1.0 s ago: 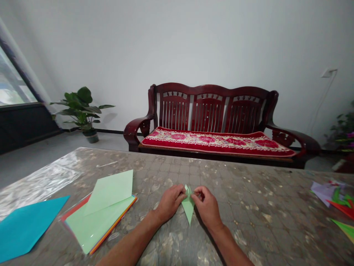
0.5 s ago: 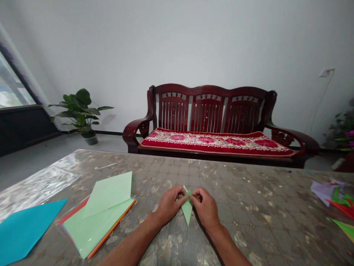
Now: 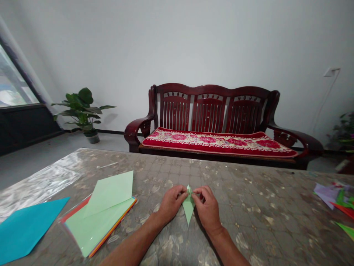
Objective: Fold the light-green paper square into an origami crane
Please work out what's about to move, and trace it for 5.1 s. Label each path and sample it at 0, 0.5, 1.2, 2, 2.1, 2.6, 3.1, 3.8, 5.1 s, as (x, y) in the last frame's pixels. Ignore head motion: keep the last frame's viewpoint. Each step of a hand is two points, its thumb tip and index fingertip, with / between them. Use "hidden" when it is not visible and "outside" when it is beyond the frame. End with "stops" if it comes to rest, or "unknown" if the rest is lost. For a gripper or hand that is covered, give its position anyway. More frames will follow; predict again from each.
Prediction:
light-green folded origami paper: (189, 205) (189, 209) (192, 212) (189, 212) (189, 212) (188, 205) (189, 206) (189, 211) (186, 213)
left hand: (187, 194)/(187, 197) (188, 194)/(189, 200) (193, 202)/(193, 200) (190, 198)/(190, 202) (190, 198)/(190, 202) (183, 195)/(185, 199) (185, 196)/(186, 202) (187, 198)/(188, 203) (188, 200)/(186, 204)

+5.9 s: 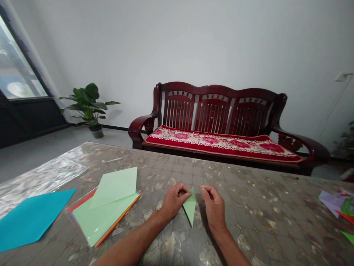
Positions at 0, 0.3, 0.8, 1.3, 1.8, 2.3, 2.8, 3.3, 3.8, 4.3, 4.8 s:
left hand: (190, 194)/(188, 196) (189, 194)/(187, 193) (190, 194)/(187, 194) (190, 193)/(188, 194) (190, 192)/(189, 194) (189, 192)/(191, 191) (189, 191)/(191, 190) (188, 190)/(192, 189) (188, 191)/(192, 188) (189, 191)/(193, 190) (190, 191)/(192, 192)
right hand: (203, 189)/(200, 190) (193, 195)/(195, 193) (194, 194)/(195, 196) (194, 193)/(195, 196) (194, 194)/(194, 197) (195, 194)/(192, 196) (197, 193)/(192, 192) stops

